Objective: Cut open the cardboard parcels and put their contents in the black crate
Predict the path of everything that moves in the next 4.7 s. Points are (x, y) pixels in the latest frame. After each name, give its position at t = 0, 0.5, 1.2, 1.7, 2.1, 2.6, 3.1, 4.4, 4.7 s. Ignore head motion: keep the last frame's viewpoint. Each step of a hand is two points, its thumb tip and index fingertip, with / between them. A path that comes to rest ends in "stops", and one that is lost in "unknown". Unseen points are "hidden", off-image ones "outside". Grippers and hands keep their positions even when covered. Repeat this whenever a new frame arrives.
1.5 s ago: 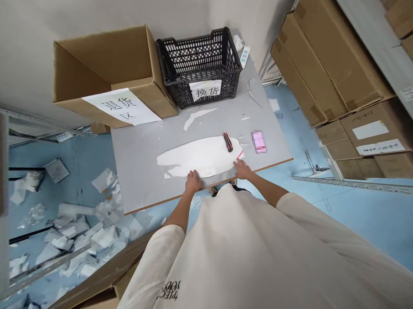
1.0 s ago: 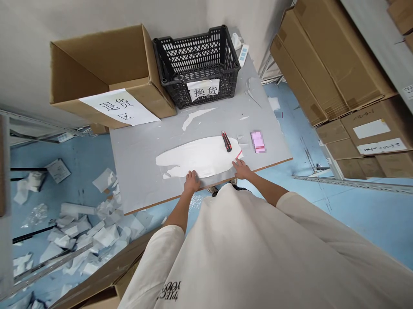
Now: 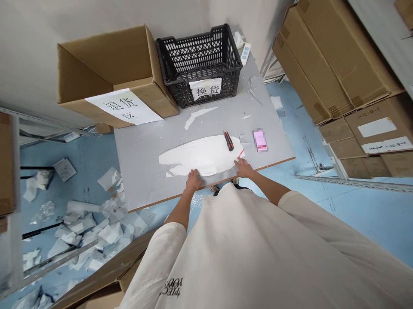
long cardboard parcel with white label: hidden hidden hidden outside outside outside outside (67, 279) (117, 204)
left hand: (201, 180)/(196, 169) (202, 180)/(195, 169) (198, 175)/(192, 167) (184, 192)/(174, 186) (155, 240)/(143, 236) (129, 300)/(117, 305) outside outside (102, 238)/(81, 247)
right hand: (237, 174)/(234, 161) (238, 173)/(234, 161) (236, 161)/(234, 156) (211, 166)/(206, 161) (170, 209)/(160, 203) (129, 270)/(122, 269) outside (59, 278)/(63, 244) (124, 191)/(131, 175)

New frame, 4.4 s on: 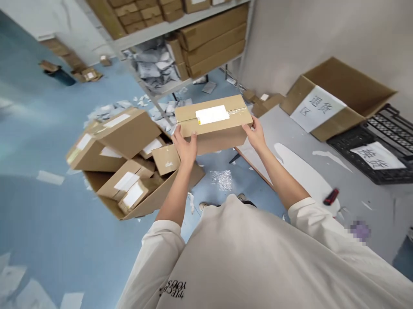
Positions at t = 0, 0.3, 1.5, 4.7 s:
long cardboard parcel with white label: (214, 124) (255, 129) (289, 129) (309, 136)
small cardboard parcel with white labels: (166, 160) (166, 160) (166, 160) (187, 115)
left hand: (194, 132)/(180, 124) (240, 132)/(232, 122) (261, 128)/(256, 119) (196, 130)/(182, 116)
right hand: (242, 122)/(245, 113) (284, 131)/(286, 129) (293, 130)/(298, 123) unknown

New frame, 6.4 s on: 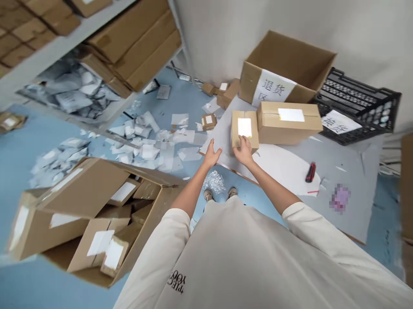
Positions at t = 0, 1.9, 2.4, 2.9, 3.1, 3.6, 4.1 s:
small cardboard parcel with white labels: (245, 130) (262, 136) stops
wide cardboard parcel with white labels: (84, 188) (80, 188) (122, 154) (205, 141) (215, 139) (227, 137) (225, 133)
left hand: (223, 148)/(214, 138) (77, 208)/(47, 215) (117, 174)/(95, 168) (189, 152)/(184, 146) (197, 148)/(193, 146) (207, 143)/(205, 139) (206, 133)/(203, 125)
right hand: (233, 147)/(237, 136) (103, 163)/(105, 155) unknown

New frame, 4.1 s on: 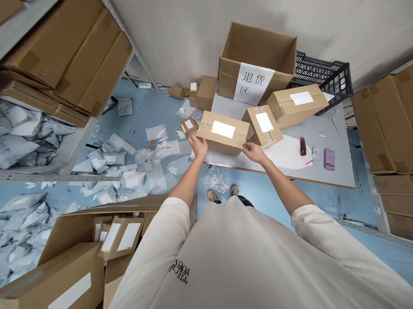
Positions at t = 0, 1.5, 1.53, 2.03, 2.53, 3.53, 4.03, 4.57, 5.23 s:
small cardboard parcel with white labels: (263, 126) (263, 126) (263, 126) (263, 126) (263, 126) (261, 123) (256, 125) (255, 127) (248, 129)
wide cardboard parcel with white labels: (223, 134) (218, 129) (217, 129) (213, 130) (220, 130) (218, 125) stops
left hand: (203, 140)/(197, 133) (212, 146)/(210, 134) (212, 145)/(209, 134) (202, 143)/(201, 133) (208, 139)/(207, 132) (261, 141)/(264, 134) (260, 147)/(253, 134) (250, 146)/(247, 137) (234, 141)/(231, 134)
right hand: (242, 149)/(241, 146) (225, 138)/(228, 136) (224, 137)/(226, 136) (221, 145)/(228, 135) (226, 145)/(232, 134) (268, 140)/(274, 131) (264, 142)/(263, 137) (260, 141)/(256, 138) (241, 146)/(238, 138)

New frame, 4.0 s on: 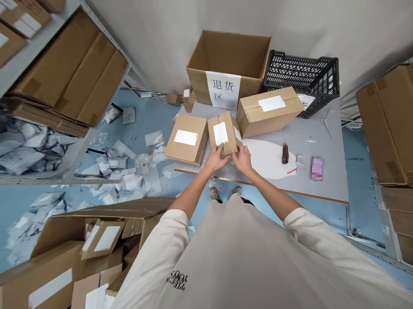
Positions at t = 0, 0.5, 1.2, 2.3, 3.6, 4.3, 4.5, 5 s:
long cardboard parcel with white label: (269, 111) (269, 111) (269, 111) (269, 110) (266, 137) (262, 146) (262, 146) (270, 151)
small cardboard parcel with white labels: (224, 135) (224, 136) (219, 138) (212, 136) stops
left hand: (229, 157)/(223, 143) (218, 156)/(217, 146) (202, 152)/(202, 144) (244, 134)/(245, 124) (242, 144)/(235, 135) (231, 156)/(233, 154) unknown
right hand: (232, 152)/(235, 146) (225, 152)/(226, 147) (209, 156)/(208, 147) (274, 124)/(275, 119) (290, 153)/(296, 145) (293, 163)/(287, 160) (295, 152)/(286, 153) (293, 154)/(291, 149)

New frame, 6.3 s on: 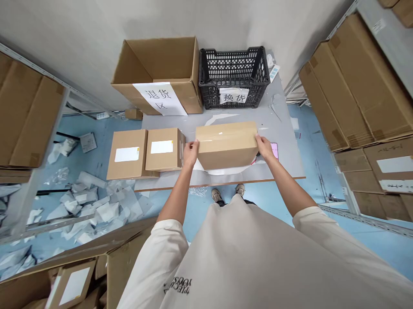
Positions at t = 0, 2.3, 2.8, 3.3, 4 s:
left hand: (198, 140)/(196, 141) (210, 142)/(202, 135) (206, 132)/(197, 126) (201, 143)/(199, 142) (222, 149)/(226, 142)
right hand: (256, 134)/(253, 138) (248, 139)/(253, 131) unknown

